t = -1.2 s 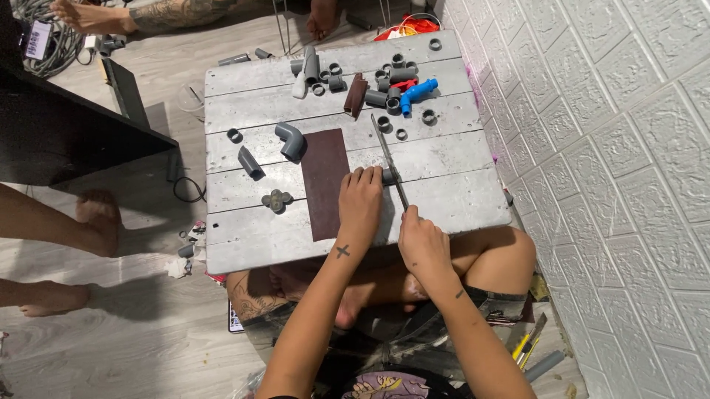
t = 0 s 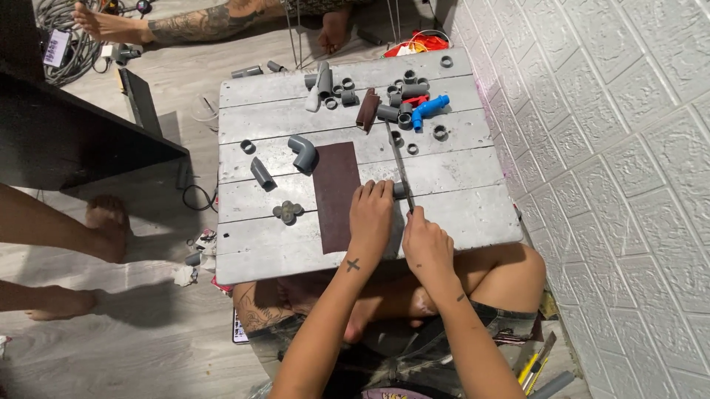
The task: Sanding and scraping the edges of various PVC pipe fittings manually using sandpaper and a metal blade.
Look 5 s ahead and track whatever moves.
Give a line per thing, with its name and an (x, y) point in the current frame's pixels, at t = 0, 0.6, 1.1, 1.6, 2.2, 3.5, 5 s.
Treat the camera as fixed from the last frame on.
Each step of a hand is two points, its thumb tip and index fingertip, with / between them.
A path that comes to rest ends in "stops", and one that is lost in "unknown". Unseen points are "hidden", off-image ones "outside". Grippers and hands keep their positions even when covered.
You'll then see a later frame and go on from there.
long metal blade with black grip: (401, 171) (400, 170) (400, 172) (391, 171) (390, 174) (402, 203) (395, 183)
left hand: (391, 197)/(390, 180) (391, 194)/(390, 178) (386, 198)/(386, 182) (376, 199)/(379, 179) stops
right hand: (412, 216)/(413, 223) (412, 213)/(413, 222) (412, 217)/(412, 225) (405, 219)/(406, 224) (404, 219)/(405, 224) (415, 255)/(417, 258) (409, 236)/(412, 239)

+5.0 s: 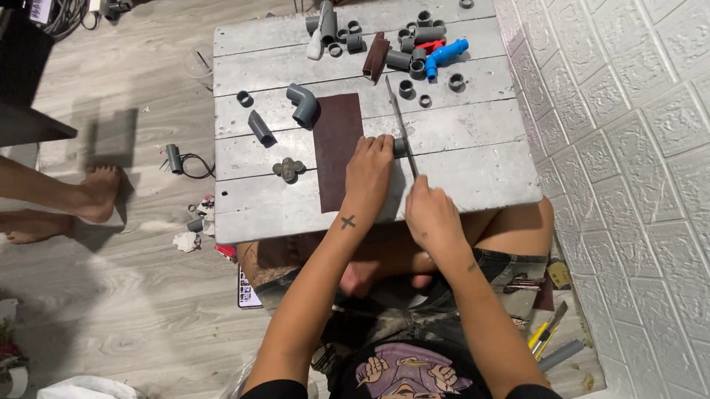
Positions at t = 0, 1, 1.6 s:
long metal blade with black grip: (404, 134) (425, 135) (421, 113)
gray PVC pipe with collar end: (397, 147) (391, 154) (445, 147)
left hand: (383, 153)/(389, 136) (391, 169)/(387, 111) (387, 62)/(397, 47)
right hand: (418, 192)/(420, 196) (452, 177)/(460, 148) (451, 153)/(454, 137)

